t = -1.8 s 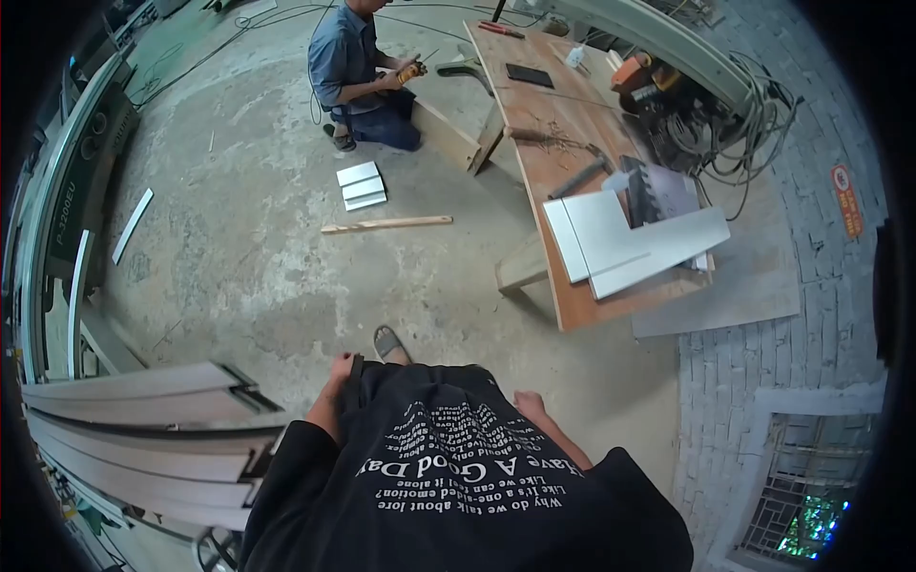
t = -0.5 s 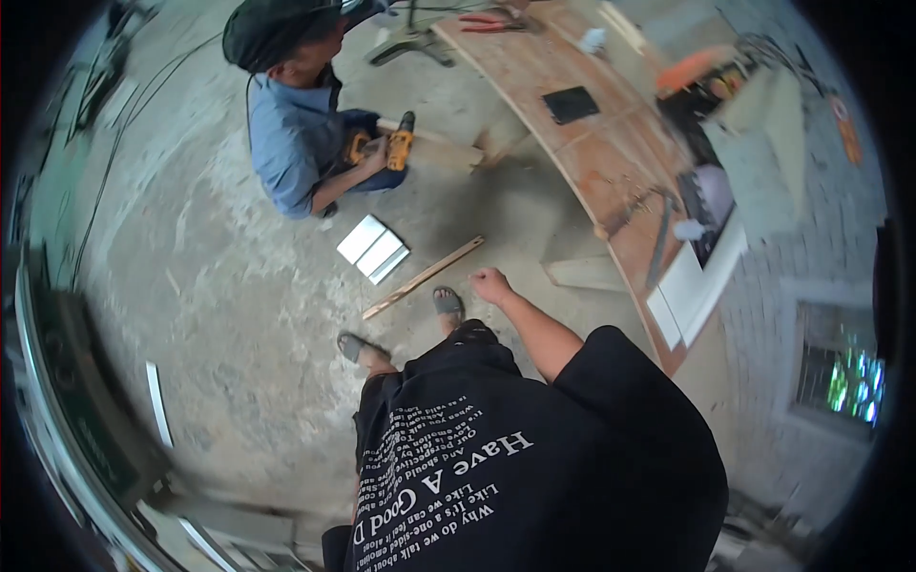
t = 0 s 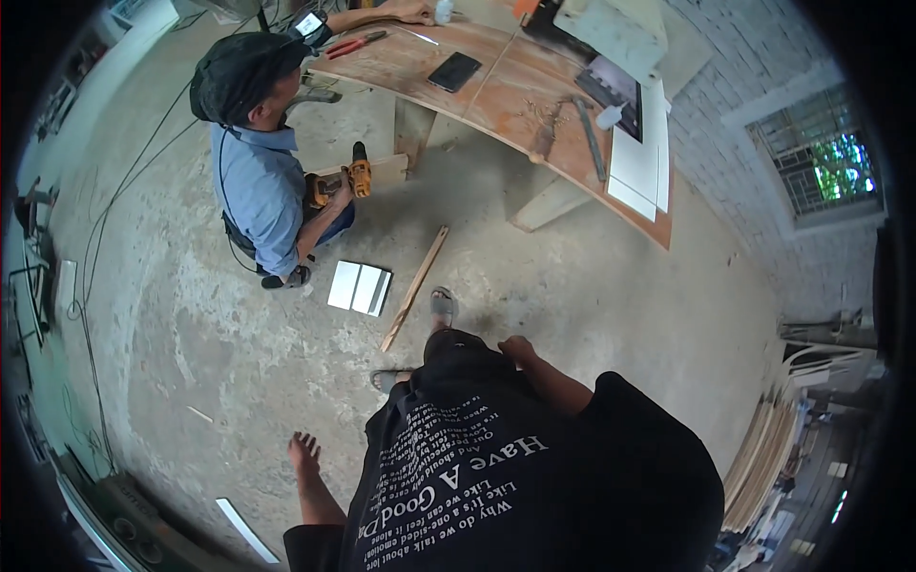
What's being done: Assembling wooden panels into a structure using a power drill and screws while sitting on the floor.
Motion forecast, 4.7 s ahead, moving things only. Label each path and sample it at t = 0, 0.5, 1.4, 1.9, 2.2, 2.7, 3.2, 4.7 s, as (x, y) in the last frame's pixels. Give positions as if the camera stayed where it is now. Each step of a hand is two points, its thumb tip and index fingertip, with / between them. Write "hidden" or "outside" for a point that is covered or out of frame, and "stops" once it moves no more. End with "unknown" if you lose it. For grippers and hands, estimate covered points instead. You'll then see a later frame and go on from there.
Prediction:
left hand: (296, 431)/(300, 429) (340, 400)/(341, 399) (350, 363)/(351, 367) (347, 368)/(349, 371) (355, 403)/(353, 404) (350, 350)/(351, 353) (353, 361)/(354, 364) (348, 429)/(353, 428)
right hand: (494, 345)/(504, 354) (494, 310)/(497, 315) (514, 286)/(516, 291) (507, 295)/(510, 300) (500, 281)/(503, 290) (512, 281)/(514, 290) (514, 288)/(518, 297) (496, 309)/(499, 314)

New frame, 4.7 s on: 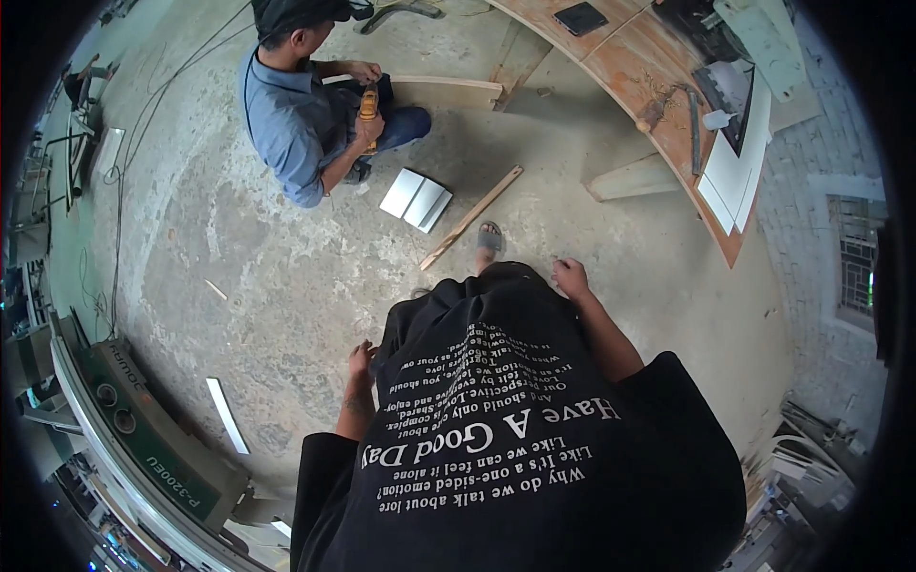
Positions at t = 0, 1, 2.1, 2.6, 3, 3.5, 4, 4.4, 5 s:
left hand: (367, 337)/(371, 338) (359, 366)/(362, 366) (355, 317)/(359, 314) (337, 280)/(342, 283) (328, 318)/(328, 318) (314, 300)/(320, 300) (316, 336)/(320, 323) (293, 330)/(300, 332) (299, 332)/(306, 335)
right hand: (553, 260)/(554, 267) (520, 255)/(524, 265) (547, 258)/(547, 267) (528, 273)/(533, 278) (515, 257)/(518, 267) (505, 276)/(507, 282) (498, 289)/(500, 296) (480, 280)/(483, 288) (481, 288)/(484, 299)

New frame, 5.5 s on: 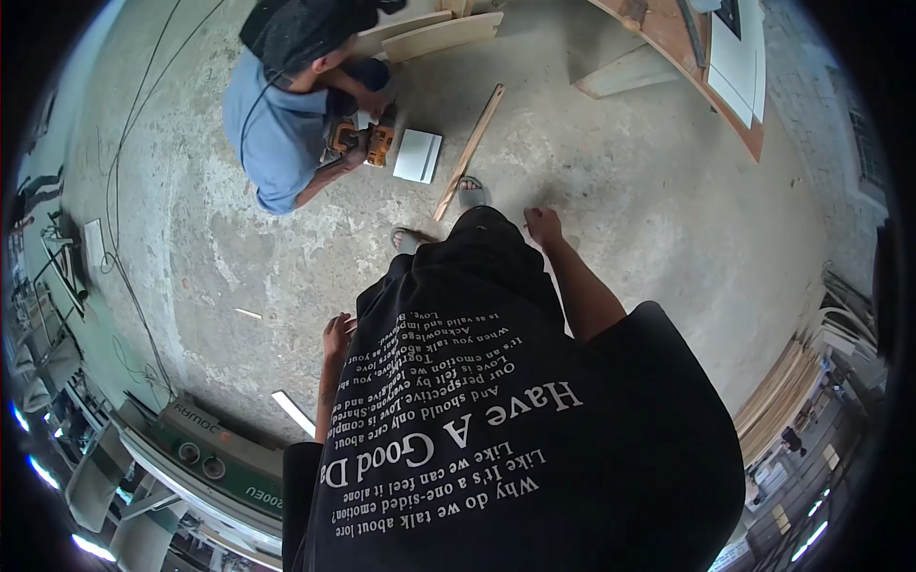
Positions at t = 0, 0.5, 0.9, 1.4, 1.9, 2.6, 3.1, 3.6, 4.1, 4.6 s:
left hand: (342, 314)/(349, 312) (358, 290)/(363, 290) (380, 301)/(383, 300) (379, 285)/(381, 285) stops
right hand: (524, 210)/(528, 218) (541, 192)/(543, 201) (556, 179)/(558, 187) (555, 200)/(556, 207) stops

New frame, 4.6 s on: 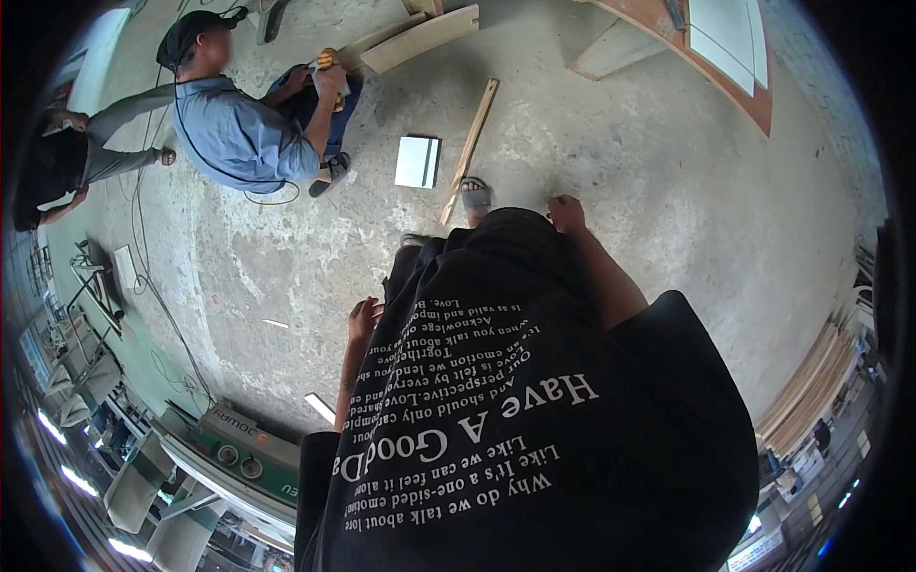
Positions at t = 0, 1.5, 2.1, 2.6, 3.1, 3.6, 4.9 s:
left hand: (368, 297)/(376, 298) (359, 290)/(370, 292) (353, 295)/(363, 297) (323, 294)/(334, 295) (315, 278)/(323, 277) (353, 215)/(357, 217) (412, 157)/(413, 156)
right hand: (549, 199)/(552, 204) (548, 212)/(552, 217) (539, 222)/(544, 228) (533, 236)/(538, 242) (519, 176)/(521, 182) (460, 169)/(459, 170) (378, 123)/(391, 125)

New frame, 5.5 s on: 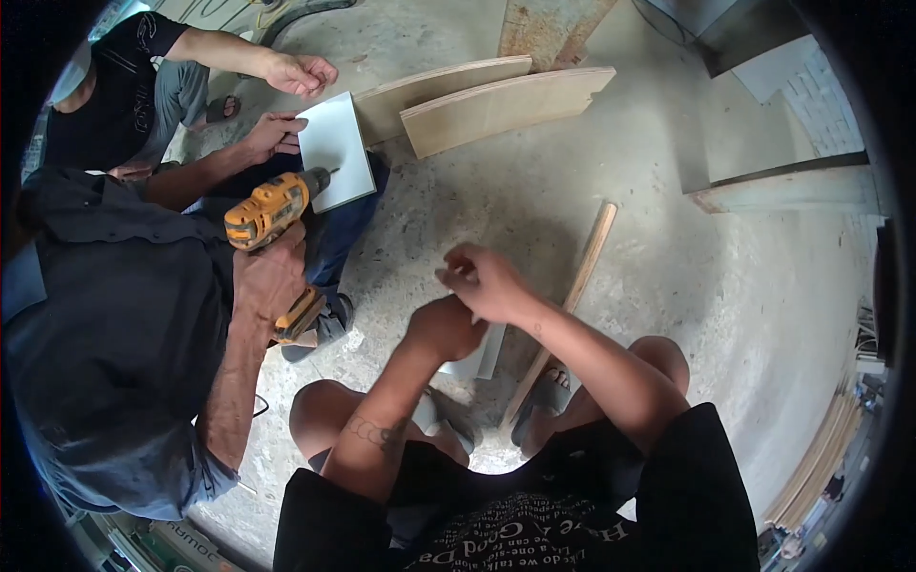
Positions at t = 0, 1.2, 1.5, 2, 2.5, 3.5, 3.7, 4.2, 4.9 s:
small white rectangular panel: (336, 152) (337, 151) (336, 150) (331, 157) (331, 157) (321, 170) (323, 166) (324, 163) (327, 155)
left hand: (483, 325)/(467, 319) (515, 384)/(499, 365) (515, 384)/(500, 364) (510, 389)/(497, 368) (507, 392)/(495, 370) (497, 399)/(487, 376) (499, 395)/(488, 372) stops
right hand: (441, 267)/(452, 266) (340, 172)/(341, 181) (338, 173)/(338, 182) (336, 179)/(339, 187) (334, 181)/(338, 189) (322, 186)/(325, 194) (324, 182)/(326, 192) stops

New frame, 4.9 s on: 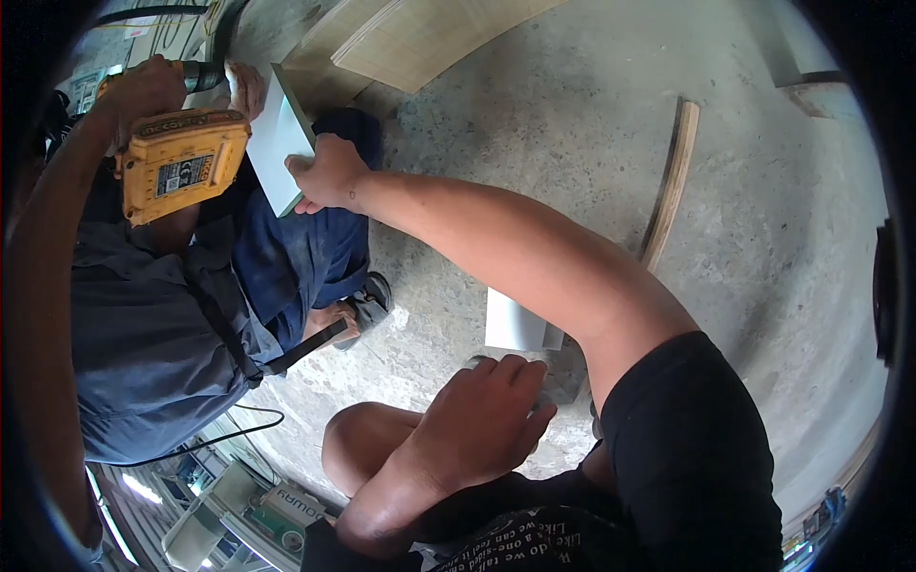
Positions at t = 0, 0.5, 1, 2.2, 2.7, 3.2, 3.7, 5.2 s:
left hand: (548, 411)/(534, 378) (548, 415)/(534, 383) (545, 416)/(531, 384) (546, 418)/(533, 386) (547, 417)/(533, 383) (547, 417)/(533, 389) (547, 419)/(532, 400) (541, 419)/(533, 378)

